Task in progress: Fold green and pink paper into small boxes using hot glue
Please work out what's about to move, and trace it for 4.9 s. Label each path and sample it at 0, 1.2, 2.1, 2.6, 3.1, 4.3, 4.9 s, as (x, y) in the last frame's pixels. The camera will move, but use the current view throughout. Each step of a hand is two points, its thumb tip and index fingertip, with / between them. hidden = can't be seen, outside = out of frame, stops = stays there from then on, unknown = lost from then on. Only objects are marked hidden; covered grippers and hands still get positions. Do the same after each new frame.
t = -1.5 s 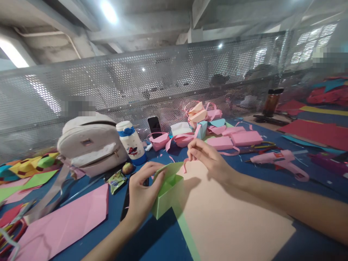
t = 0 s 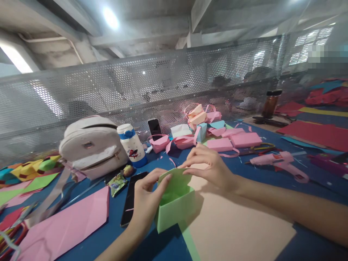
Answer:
green paper box: (175, 199) (168, 181) (171, 185) (173, 185) (171, 185) (179, 206) (178, 207)
pink paper strip: (197, 166) (187, 167) (195, 159) stops
left hand: (172, 174)/(175, 181) (160, 169)/(163, 171) (162, 184)/(166, 173) (163, 192)/(170, 180) (162, 188)/(168, 178) unknown
right hand: (183, 171)/(180, 168) (189, 164)/(187, 169) (197, 193)/(196, 198) (197, 190)/(198, 201) (198, 187)/(199, 192) (197, 190)/(191, 194) (196, 191)/(190, 194)

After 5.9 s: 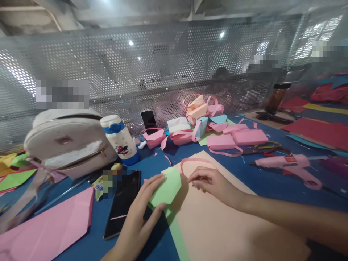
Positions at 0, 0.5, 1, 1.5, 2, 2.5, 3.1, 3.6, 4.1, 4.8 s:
green paper box: (167, 188) (164, 185) (164, 188) (164, 190) (180, 210) (207, 232) (203, 229) (201, 230) (201, 231) (198, 226)
left hand: (161, 200)/(166, 180) (158, 195)/(162, 177) (157, 193)/(161, 176) (158, 194)/(162, 179) (165, 198)/(173, 202) (200, 198)/(198, 203) (182, 206)/(193, 192) (181, 211)/(197, 198) (180, 211)/(199, 199) (178, 204)/(191, 190)
right hand: (192, 183)/(189, 184) (191, 181)/(203, 189) outside unknown

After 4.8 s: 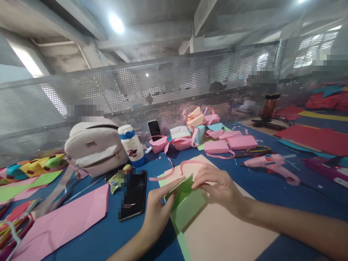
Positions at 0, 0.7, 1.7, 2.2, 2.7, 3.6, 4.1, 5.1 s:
green paper box: (188, 202) (185, 201) (185, 197) (180, 189) (179, 192) (179, 195) stops
pink hot glue gun: (271, 163) (271, 163) (271, 163) (271, 163) (270, 168) (214, 176) stops
left hand: (175, 189)/(185, 179) (175, 187)/(184, 178) (172, 185)/(181, 176) (169, 180)/(175, 173) (172, 185)/(179, 180) stops
right hand: (197, 186)/(194, 190) (192, 191)/(192, 194) (211, 222)/(211, 232) (299, 182)/(291, 172) (263, 180)/(264, 182) (213, 189)/(208, 192) (213, 187)/(213, 194) (212, 186)/(212, 192)

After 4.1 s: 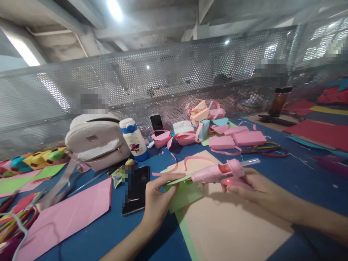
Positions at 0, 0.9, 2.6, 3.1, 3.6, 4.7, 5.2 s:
pink hot glue gun: (223, 173) (224, 173) (231, 196) (232, 190) (234, 184) (257, 147) (264, 159)
right hand: (223, 185)/(221, 192) (222, 184)/(220, 190) (239, 198)/(254, 206) unknown

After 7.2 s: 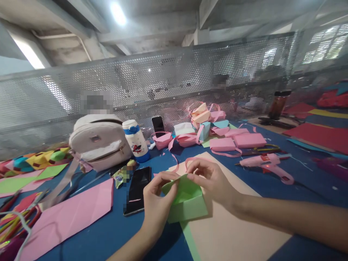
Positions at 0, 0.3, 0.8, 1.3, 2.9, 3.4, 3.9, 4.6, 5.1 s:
green paper box: (186, 201) (186, 200) (185, 198) (185, 197) (183, 188) (184, 188) (187, 189) (184, 215) (185, 213)
right hand: (187, 175)/(189, 176) (186, 175)/(189, 177) (186, 175)/(189, 177) (186, 175)/(190, 177) (188, 166)/(189, 167) (189, 165)/(189, 166) (189, 164)/(189, 165) (184, 184)/(188, 186) (183, 184)/(186, 187)

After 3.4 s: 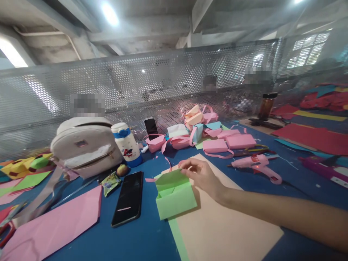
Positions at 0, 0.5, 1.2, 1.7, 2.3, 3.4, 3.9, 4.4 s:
green paper box: (175, 194) (178, 195) (175, 223) (176, 221) (174, 216) (175, 218) (176, 220) (177, 221)
right hand: (180, 170)/(181, 171) (180, 168)/(181, 170) (175, 189)/(180, 191) (175, 190)/(178, 192) (174, 190)/(176, 191) (177, 194)/(178, 194) stops

